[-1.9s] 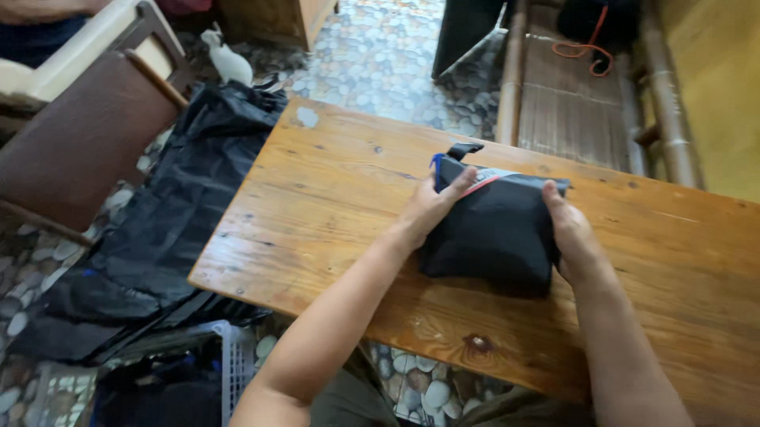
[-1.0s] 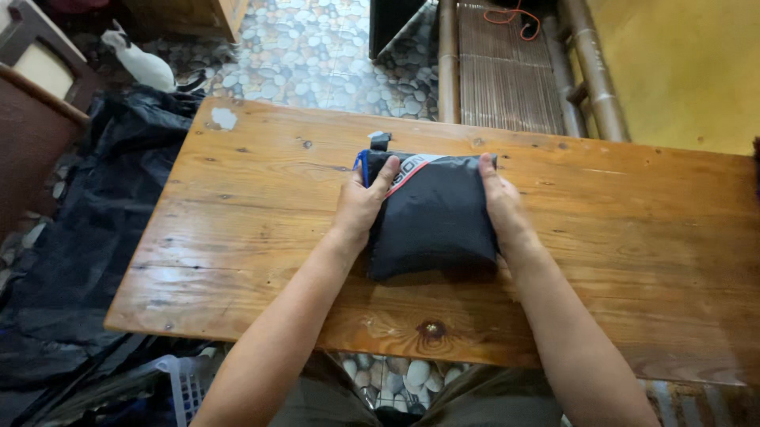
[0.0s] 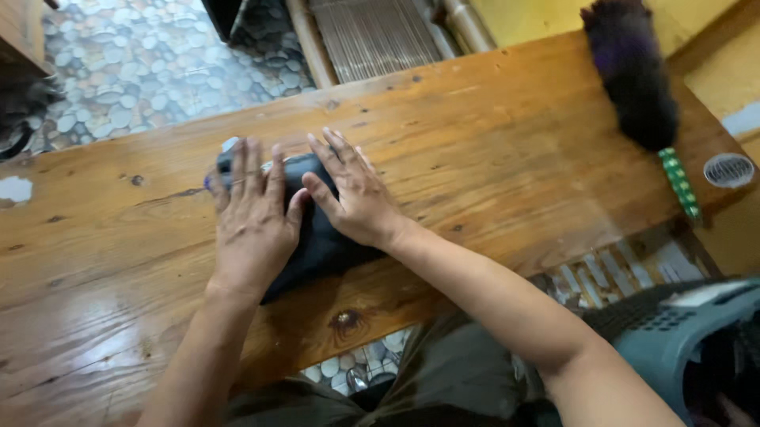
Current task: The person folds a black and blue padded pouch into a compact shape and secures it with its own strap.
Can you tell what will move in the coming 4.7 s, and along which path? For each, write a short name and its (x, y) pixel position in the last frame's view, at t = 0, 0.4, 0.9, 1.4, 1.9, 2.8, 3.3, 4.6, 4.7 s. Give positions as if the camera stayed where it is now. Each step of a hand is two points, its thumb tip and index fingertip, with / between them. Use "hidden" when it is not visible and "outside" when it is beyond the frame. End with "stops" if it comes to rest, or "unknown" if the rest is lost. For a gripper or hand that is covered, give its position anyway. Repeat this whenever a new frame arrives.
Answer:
black zippered pouch with VISION stripe: (311, 228) (317, 207) (323, 199) (316, 204) (312, 202) (301, 192) (294, 170) (298, 188) (292, 189)
feather duster with green handle: (638, 89) (638, 89) (488, 69) (317, 150) (382, 119) (315, 80) (315, 197) (485, 77) (485, 77)
left hand: (307, 192)/(279, 151) (351, 210)/(328, 155) (291, 167)/(290, 146) (233, 175)/(214, 165) (235, 172)/(212, 160) (255, 250)/(267, 236) (253, 265)/(269, 233) (243, 244)/(245, 202) (219, 244)/(222, 185)
right hand: (304, 185)/(307, 140) (545, 90)/(588, 57) (510, 114)/(510, 95) (465, 176)/(439, 161) (472, 158)/(462, 150) (409, 136)/(412, 166) (411, 173)/(404, 165) (404, 180)/(400, 91) (365, 211)/(344, 111)

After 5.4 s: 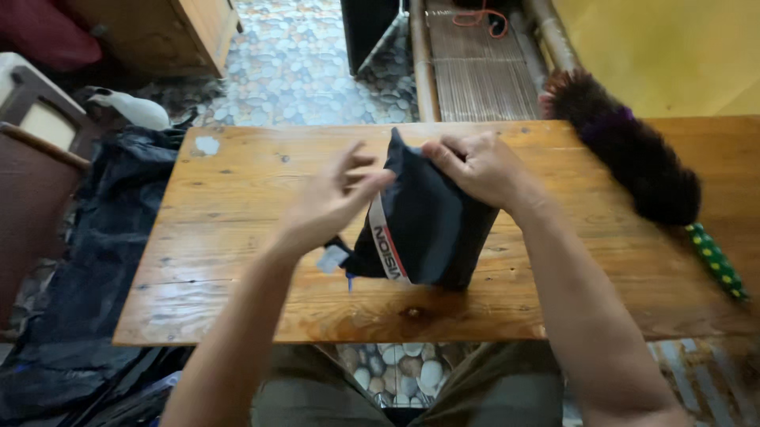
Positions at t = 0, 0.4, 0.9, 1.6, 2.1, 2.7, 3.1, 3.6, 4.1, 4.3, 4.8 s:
black zippered pouch with VISION stripe: (427, 219) (415, 207) (424, 202) (421, 207) (424, 206) (385, 182) (382, 184) (383, 167) (399, 188) (361, 218) (346, 228)
feather duster with green handle: (633, 160) (633, 160) (633, 160) (633, 160) (633, 160) (623, 147) (473, 149) (478, 100) (491, 152) (462, 184) (396, 200)
left hand: (379, 179)/(370, 148) (385, 158)/(381, 157) (381, 148)/(383, 171) (386, 151)/(382, 169) (413, 172)/(400, 178) (359, 159)/(357, 154) (351, 155)/(342, 143) (363, 163)/(354, 159) (365, 211)/(368, 177) (331, 237)/(373, 219) (320, 242)/(356, 245)
right hand: (426, 142)/(433, 158) (468, 139)/(458, 133) (447, 143)/(456, 159) (454, 146)/(454, 159) (460, 140)/(460, 160) (666, 206)/(674, 201) (548, 184)/(534, 175) (542, 171)/(538, 149) (553, 181)/(567, 193) (529, 204)/(528, 202) (464, 218)/(464, 210)

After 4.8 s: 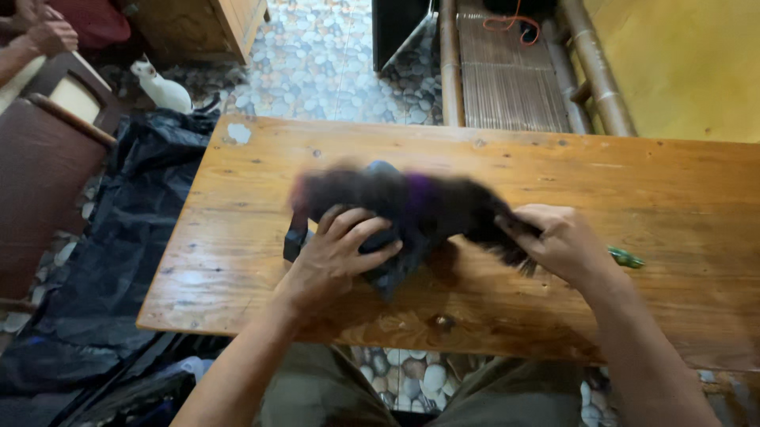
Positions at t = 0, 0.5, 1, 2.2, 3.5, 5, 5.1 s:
black zippered pouch with VISION stripe: (389, 232) (373, 166) (387, 163) (412, 159) (450, 236) (419, 185) (420, 192)
feather duster with green handle: (442, 208) (592, 159) (624, 161) (647, 171) (647, 171) (494, 215) (525, 142)
left hand: (362, 244)/(398, 251) (361, 193)/(337, 176) (331, 174)/(331, 163) (387, 187)/(376, 186) (438, 205)/(434, 197) (367, 158)/(371, 153) (370, 156)/(374, 151)
right hand: (506, 232)/(506, 223) (651, 213)/(650, 193) (649, 204)/(697, 165) (487, 184)/(478, 173) (466, 223)/(471, 216) (571, 220)/(569, 211) (594, 202)/(593, 187)

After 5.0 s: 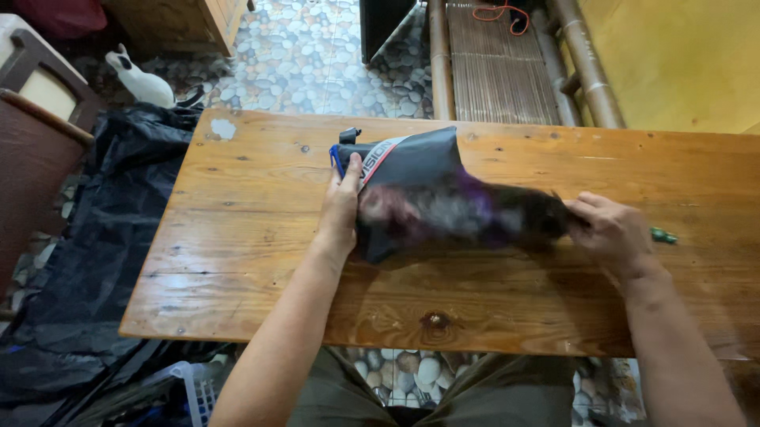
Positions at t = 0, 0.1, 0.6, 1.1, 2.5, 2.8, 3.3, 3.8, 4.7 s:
black zippered pouch with VISION stripe: (410, 184) (411, 191) (423, 198) (418, 187) (437, 216) (442, 213) (429, 178) (429, 156) (454, 212)
feather duster with green handle: (487, 213) (517, 138) (509, 162) (669, 154) (691, 160) stops
left hand: (355, 156)/(359, 151) (358, 154)/(363, 149) (374, 169)/(371, 144) (354, 156)/(363, 146) (384, 160)/(386, 161) (386, 162)/(389, 158) (408, 171)/(390, 167) (399, 166)/(387, 164) (441, 163)/(421, 164)
right hand: (563, 216)/(561, 207) (586, 198)/(584, 183) (597, 185)/(597, 176) (710, 202)/(721, 215) (473, 161)/(473, 172) (482, 161)/(481, 170) (454, 182)/(464, 172) (471, 176)/(475, 164) (509, 178)/(503, 170)

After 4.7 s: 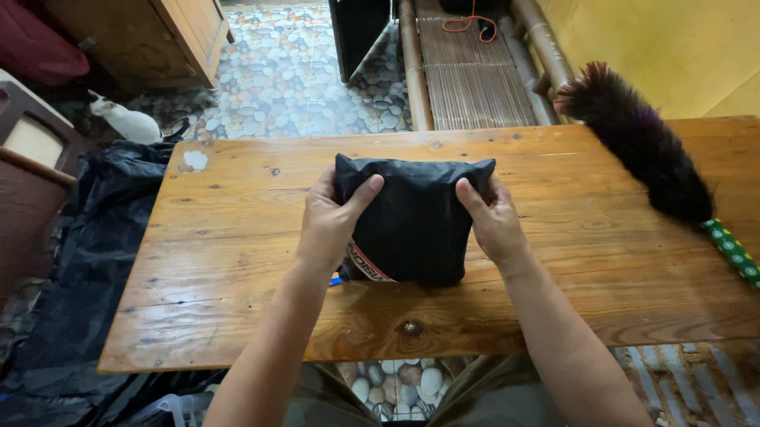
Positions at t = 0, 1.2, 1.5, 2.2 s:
black zippered pouch with VISION stripe: (410, 221) (413, 211) (428, 230) (427, 210)
left hand: (386, 176)/(371, 178) (383, 181)/(383, 197) (403, 215)/(395, 206) (393, 202)/(382, 209)
right hand: (462, 183)/(457, 176) (431, 189)/(446, 197) (432, 204)/(456, 211) (449, 167)/(462, 185)

